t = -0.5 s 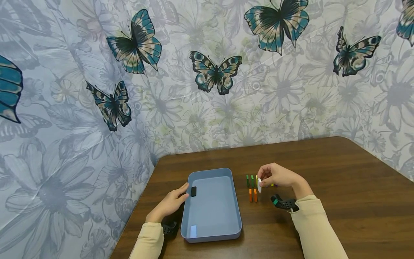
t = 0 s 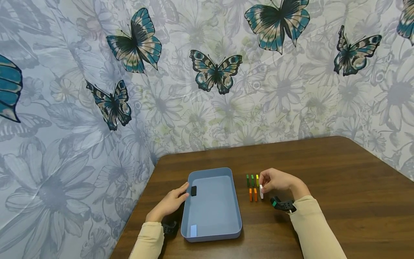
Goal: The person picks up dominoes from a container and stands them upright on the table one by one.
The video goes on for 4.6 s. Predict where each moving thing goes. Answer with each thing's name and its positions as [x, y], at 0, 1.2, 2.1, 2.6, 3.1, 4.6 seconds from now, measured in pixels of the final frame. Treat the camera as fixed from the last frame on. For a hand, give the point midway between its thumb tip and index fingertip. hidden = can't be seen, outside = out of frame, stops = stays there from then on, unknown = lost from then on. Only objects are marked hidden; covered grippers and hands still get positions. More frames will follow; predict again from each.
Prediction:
right hand: [262, 190] [262, 194] [255, 182] [227, 183] [203, 204] [195, 231]

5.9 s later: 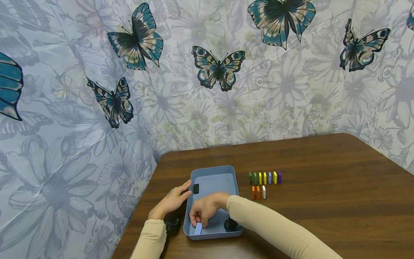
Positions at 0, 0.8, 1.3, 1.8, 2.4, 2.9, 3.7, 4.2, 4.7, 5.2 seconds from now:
light blue domino: [198, 229] [199, 229] [198, 228] [198, 227] [197, 225] [198, 218] [207, 204] [218, 193] [232, 185] [247, 180]
right hand: [199, 230] [200, 230] [200, 230] [199, 229] [198, 225] [198, 217] [207, 203] [217, 191] [232, 184] [246, 178]

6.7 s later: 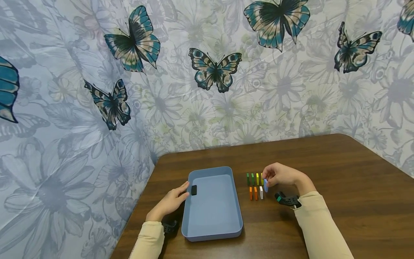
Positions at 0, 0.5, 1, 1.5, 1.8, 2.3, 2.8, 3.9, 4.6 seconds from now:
right hand: [266, 184] [268, 190] [269, 192] [269, 191] [269, 184] [250, 179] [225, 177] [197, 187] [194, 191]

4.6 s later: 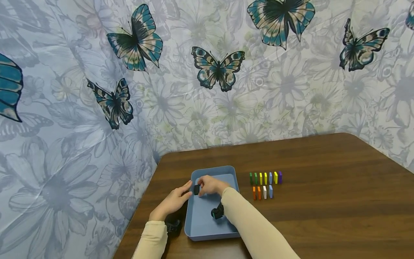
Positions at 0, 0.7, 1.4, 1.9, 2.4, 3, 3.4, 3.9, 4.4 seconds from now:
black domino: [197, 190] [196, 190] [198, 189] [199, 190] [199, 191] [202, 190] [205, 186] [206, 184] [216, 184]
right hand: [197, 190] [196, 192] [197, 190] [197, 189] [196, 190] [200, 190] [204, 187] [205, 185] [215, 184]

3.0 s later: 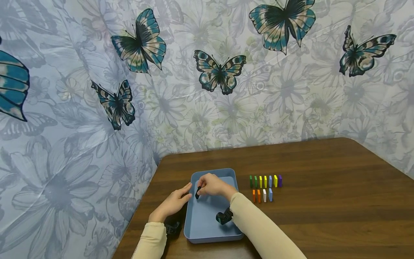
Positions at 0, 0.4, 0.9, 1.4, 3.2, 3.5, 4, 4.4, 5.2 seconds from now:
black domino: [198, 194] [201, 190] [202, 187] [211, 188] [249, 177] [256, 175] [267, 177] [275, 182] [283, 190]
right hand: [197, 193] [200, 190] [201, 188] [211, 188] [249, 176] [257, 175] [268, 177] [276, 182] [283, 191]

